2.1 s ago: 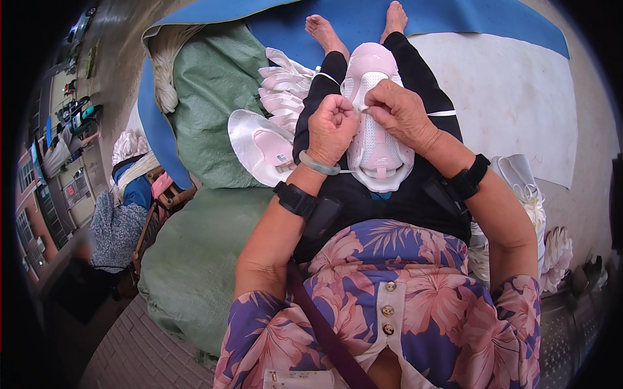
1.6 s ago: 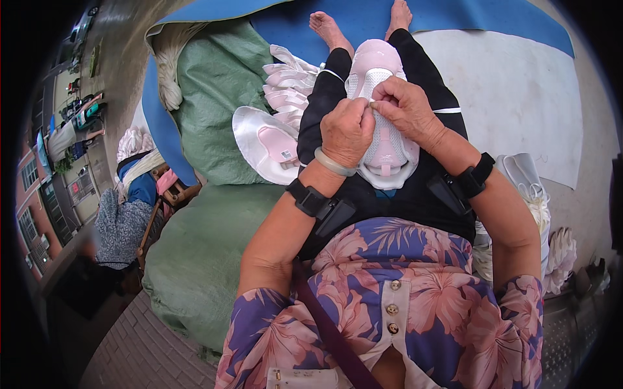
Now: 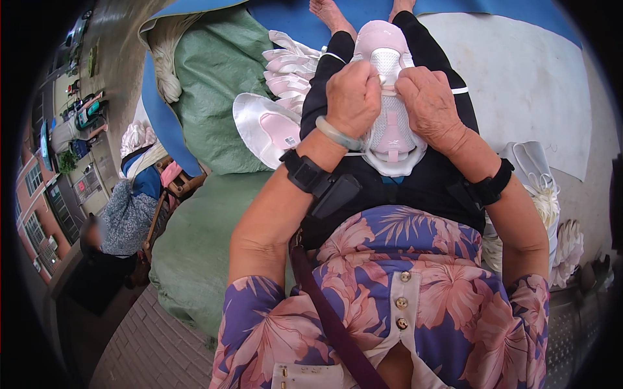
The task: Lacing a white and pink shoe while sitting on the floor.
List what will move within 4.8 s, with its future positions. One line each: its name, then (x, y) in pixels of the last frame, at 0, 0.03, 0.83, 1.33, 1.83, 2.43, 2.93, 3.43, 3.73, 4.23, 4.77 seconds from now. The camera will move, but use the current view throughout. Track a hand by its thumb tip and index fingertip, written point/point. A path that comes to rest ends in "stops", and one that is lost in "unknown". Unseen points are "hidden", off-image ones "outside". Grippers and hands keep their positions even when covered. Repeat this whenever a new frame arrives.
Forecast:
white shoelace: (387, 91) (387, 91) (375, 91) (369, 88) (366, 79) (362, 78) (363, 89) (365, 88) (365, 89) (365, 85) (359, 87)
left hand: (375, 77)/(373, 79) (376, 77)/(374, 79) (362, 93)/(362, 87) (357, 92)/(355, 77) (360, 85)/(354, 75) (359, 80)/(362, 79) (352, 86)/(353, 92) (353, 88)/(351, 96) (340, 87)/(346, 90) (338, 70)/(351, 72) (322, 75)/(334, 83)
right hand: (406, 97)/(399, 89) (404, 98)/(397, 90) (398, 116)/(403, 107) (390, 102)/(391, 94) (379, 82)/(375, 75) (377, 80)/(376, 75) (376, 88)/(375, 86) (380, 85)/(381, 81) (395, 95)/(394, 86) (397, 100)/(409, 90) (393, 102)/(400, 99)

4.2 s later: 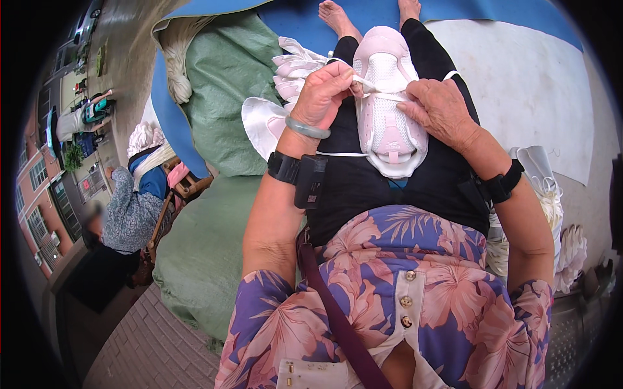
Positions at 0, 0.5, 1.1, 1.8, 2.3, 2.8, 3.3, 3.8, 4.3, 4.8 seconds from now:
white shoelace: (372, 88) (367, 91) (366, 87) (360, 79) (370, 90) (396, 112) (393, 111) stops
left hand: (347, 74)/(359, 76) (331, 79)/(342, 86) (343, 89)/(349, 84) (354, 79)/(353, 81) (356, 86)/(354, 92) (369, 94)/(368, 91) (361, 100)/(363, 93) (366, 103)/(363, 99) (357, 94)/(359, 90) (362, 97)/(361, 91)
right hand: (403, 104)/(414, 94) (399, 105)/(406, 103) (386, 93)/(387, 87) (371, 81)/(377, 90) (400, 98)/(400, 95) (446, 155)/(443, 145) (438, 147)/(438, 139) stops

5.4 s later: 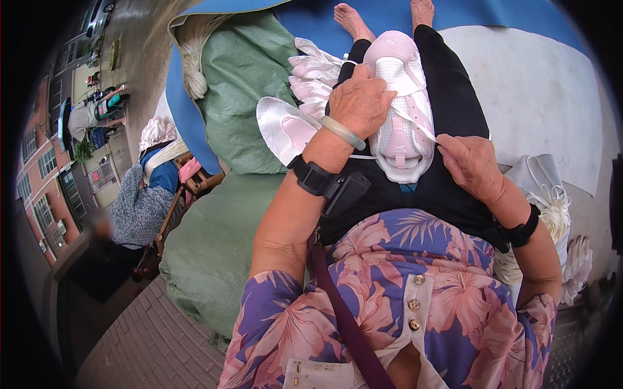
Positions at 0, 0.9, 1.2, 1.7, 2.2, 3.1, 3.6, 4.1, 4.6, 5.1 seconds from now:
white shoelace: (405, 116) (384, 97) (385, 97) (384, 97) (386, 99) (383, 95) (396, 102) (398, 107) (402, 111) (415, 101)
left hand: (390, 95)/(374, 96) (377, 101)/(378, 93) (378, 103)/(378, 95) (380, 103)/(380, 96) (386, 106)/(379, 100) (383, 93)/(381, 84) (382, 92)/(381, 76) (379, 88)/(382, 72) (385, 92)/(381, 80) (409, 96)/(373, 62)
right hand: (447, 153)/(443, 140) (398, 94)/(391, 84) (395, 98)/(391, 92) (396, 99)/(394, 93) (395, 98)/(396, 90) (392, 95)/(396, 91) (418, 117)/(420, 109) (434, 144)/(422, 128) (447, 156)/(435, 141) (410, 122)/(423, 82)

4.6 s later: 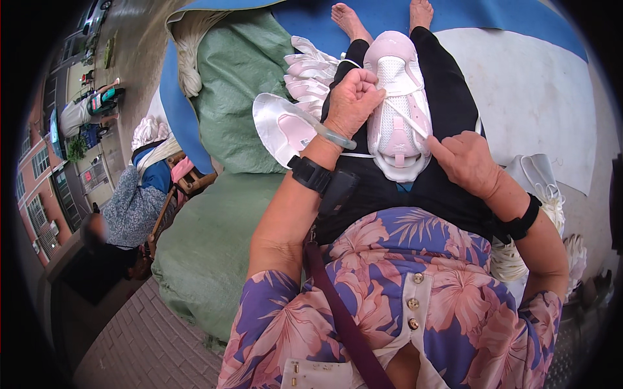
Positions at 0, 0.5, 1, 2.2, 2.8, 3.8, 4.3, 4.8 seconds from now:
white and pink shoe: (397, 106) (400, 107) (413, 110) (414, 108) (414, 108) (397, 100) stops
white shoelace: (399, 112) (412, 101) (415, 76) (471, 54) (469, 84) (407, 95) (408, 97) (413, 101)
left hand: (382, 92)/(378, 81) (407, 97)/(371, 63) (413, 89)/(395, 58) outside (520, 27)/(505, 22) (415, 130)/(411, 120) (429, 140)/(426, 118) (432, 178)/(428, 124)
right hand: (444, 156)/(432, 141) (407, 123)/(420, 83) (434, 91)/(426, 81) (515, 156)/(511, 150) (462, 111)/(460, 124) (417, 90)/(421, 87) (418, 92)/(422, 87) (414, 111)/(420, 87)

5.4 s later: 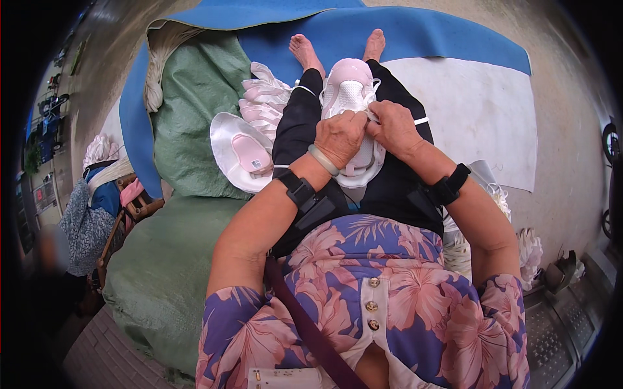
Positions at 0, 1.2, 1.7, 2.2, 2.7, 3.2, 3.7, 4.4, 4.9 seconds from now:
white and pink shoe: (354, 109) (354, 122) stops
white shoelace: (369, 113) (290, 138) (270, 130) (277, 130) (314, 124) (316, 129) (316, 128) (310, 131) (305, 135)
left hand: (363, 124)/(361, 120) (159, 207)/(158, 207) (119, 181)/(125, 178) (92, 194)/(93, 173) (189, 166)/(197, 161) (176, 170)/(181, 169) (179, 173)/(183, 174) (165, 187)/(168, 189) (162, 203)/(166, 205)
right hand: (370, 123)/(373, 115) (367, 125)/(378, 100) (356, 101)/(366, 114) (364, 107)/(365, 113) (377, 93)/(378, 94) (371, 104)/(373, 103) (373, 94)/(372, 100) (364, 101)/(367, 112) (364, 108)/(366, 112)

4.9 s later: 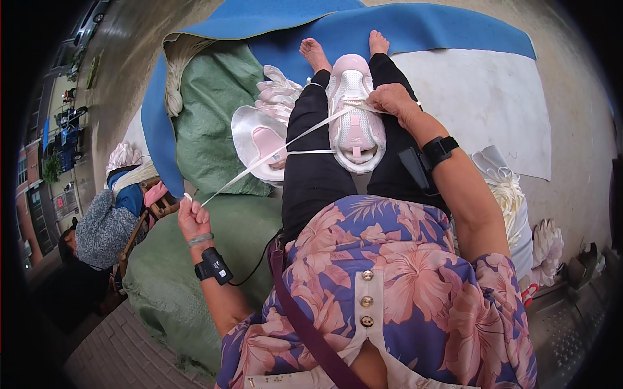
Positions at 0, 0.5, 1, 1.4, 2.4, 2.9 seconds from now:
white and pink shoe: (354, 114) (354, 114) (354, 114) (357, 114) (326, 168) (326, 168)
white shoelace: (313, 128) (311, 125) (313, 123) (314, 124) (233, 206) hidden
left hand: (184, 197)/(187, 199) (167, 202)/(171, 206) (158, 210)/(162, 212) (154, 212)/(159, 213) unknown

